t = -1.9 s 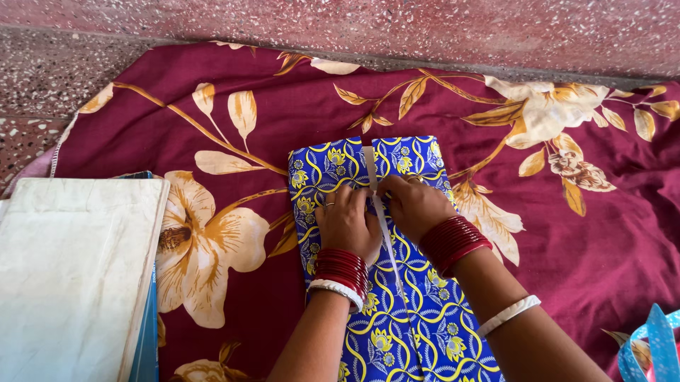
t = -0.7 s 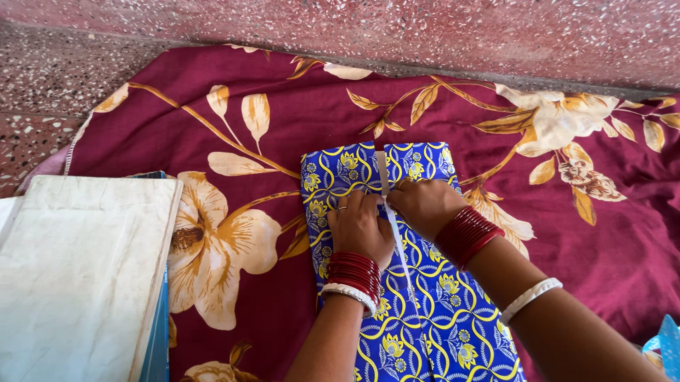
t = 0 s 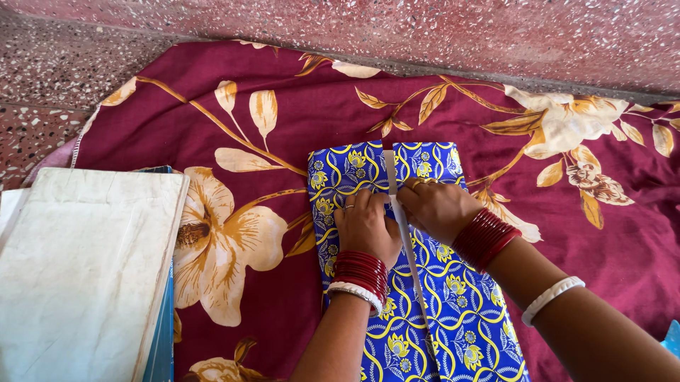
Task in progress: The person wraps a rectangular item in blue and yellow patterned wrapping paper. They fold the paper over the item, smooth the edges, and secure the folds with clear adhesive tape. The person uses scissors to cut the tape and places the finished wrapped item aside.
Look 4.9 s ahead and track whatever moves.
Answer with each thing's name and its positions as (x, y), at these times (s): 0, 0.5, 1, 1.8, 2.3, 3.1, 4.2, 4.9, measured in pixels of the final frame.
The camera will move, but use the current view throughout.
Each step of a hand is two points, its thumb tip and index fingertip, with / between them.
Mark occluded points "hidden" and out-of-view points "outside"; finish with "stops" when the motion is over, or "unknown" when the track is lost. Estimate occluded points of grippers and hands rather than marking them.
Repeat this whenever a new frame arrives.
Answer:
book in blue and yellow patterned wrapping paper: (410, 272) (410, 273) (415, 286) (421, 296) (420, 290) (418, 285) stops
left hand: (387, 218)/(385, 200) (385, 214)/(387, 201) (356, 262)/(337, 230) (424, 335)/(384, 266) (423, 335)/(403, 269) (428, 330)/(408, 265) (431, 319)/(422, 268) (381, 283)/(350, 223)
right hand: (405, 215)/(406, 199) (462, 258)/(465, 236) outside/(488, 376) outside outside/(479, 379) (461, 366)/(456, 347) (459, 242)/(470, 206) (457, 241)/(465, 208)

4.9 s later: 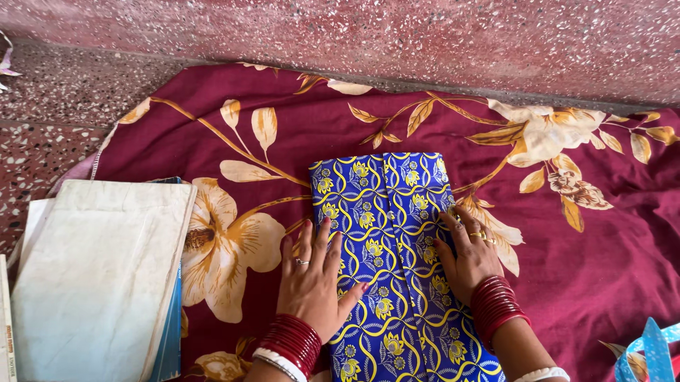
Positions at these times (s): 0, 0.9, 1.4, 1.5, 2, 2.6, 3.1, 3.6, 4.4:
left hand: (366, 280)/(338, 225) (407, 323)/(377, 241) (413, 320)/(388, 242) (414, 319)/(394, 244) (413, 317)/(397, 252) (412, 315)/(396, 254) (412, 314)/(397, 256) (410, 312)/(398, 254) (405, 336)/(401, 255)
right hand: (439, 243)/(447, 212) (430, 245)/(437, 213) (415, 247)/(421, 213) (412, 247)/(418, 213) (401, 250)/(398, 216) (392, 240)/(383, 212) (390, 218)/(391, 197) (473, 257)/(471, 239) outside

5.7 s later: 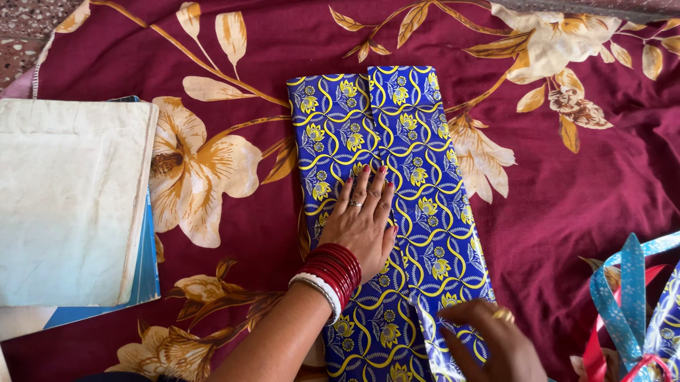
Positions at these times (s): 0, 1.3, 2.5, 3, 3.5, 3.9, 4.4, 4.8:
left hand: (394, 226)/(388, 179) (401, 234)/(388, 199) (389, 244)/(383, 202) (390, 244)/(382, 202) (387, 242)/(382, 202) (389, 244)/(382, 205) (390, 243)/(382, 202) (398, 244)/(383, 204)
right hand: (452, 338)/(450, 321) (463, 246)/(462, 227) (402, 226)/(405, 193) (398, 243)/(399, 208) (398, 257)/(393, 218) (400, 280)/(402, 241) (409, 276)/(434, 232) (403, 299)/(424, 247)

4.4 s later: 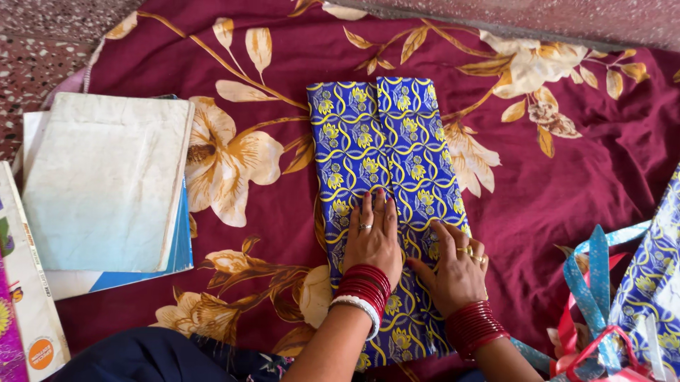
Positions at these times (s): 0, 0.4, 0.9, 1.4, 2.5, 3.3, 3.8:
book in blue and yellow patterned wrapping paper: (390, 208) (393, 209) (386, 240) (394, 204) (378, 213) (382, 189) (380, 184)
left hand: (393, 232)/(387, 194) (401, 233)/(387, 196) (390, 326)/(380, 280) (341, 310)/(297, 289) (424, 288)/(423, 256) (442, 281)/(453, 254) (449, 299)/(466, 273)
right hand: (410, 263)/(434, 222) (405, 283)/(425, 236) (405, 334)/(431, 279) (479, 278)/(495, 264) (470, 297)/(476, 297) (491, 273)/(478, 274) (487, 278)/(476, 283)

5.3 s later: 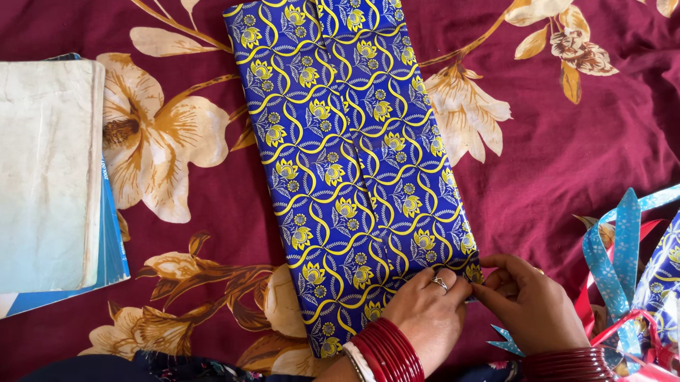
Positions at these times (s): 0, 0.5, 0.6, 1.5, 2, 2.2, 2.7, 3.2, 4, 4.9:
left hand: (460, 315)/(453, 311) (448, 340)/(442, 335) (450, 343)/(443, 336) (462, 333)/(454, 314) (458, 330)/(459, 304) (457, 335)/(457, 308) (453, 343)/(453, 303) (384, 303)/(382, 298) (319, 289)/(304, 295) (313, 285)/(297, 277)
right hand: (475, 284)/(485, 265) (475, 281)/(478, 262) (472, 280)/(476, 262) (456, 276)/(470, 262) (473, 262)/(486, 258) (475, 255)/(488, 260) (475, 253)/(485, 259) (442, 274)/(448, 255) (397, 297)/(398, 260) (404, 299)/(408, 291)

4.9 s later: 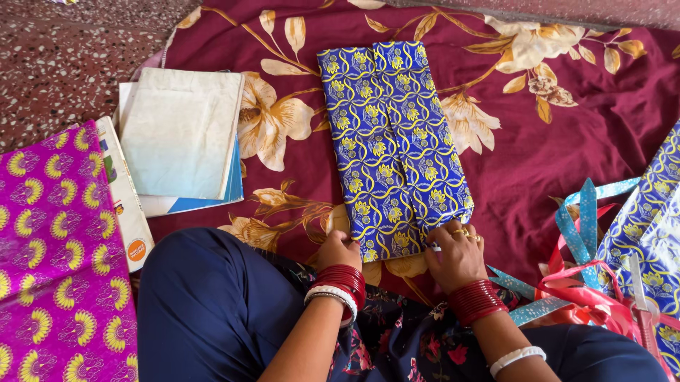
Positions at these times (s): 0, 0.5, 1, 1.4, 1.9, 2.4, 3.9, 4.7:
left hand: (357, 242)/(344, 238) (357, 237)/(350, 244) (354, 229)/(345, 227) (357, 233)/(348, 230) (358, 233)/(353, 230) (362, 230)/(360, 229) (365, 227)/(365, 225) (355, 227)/(359, 222)
right hand: (429, 249)/(431, 242) (428, 250)/(430, 245) (428, 250)/(429, 246) (427, 250)/(424, 245) (409, 255)/(404, 241) (364, 270)/(374, 243) (373, 258)/(374, 252) (363, 266)/(375, 253)

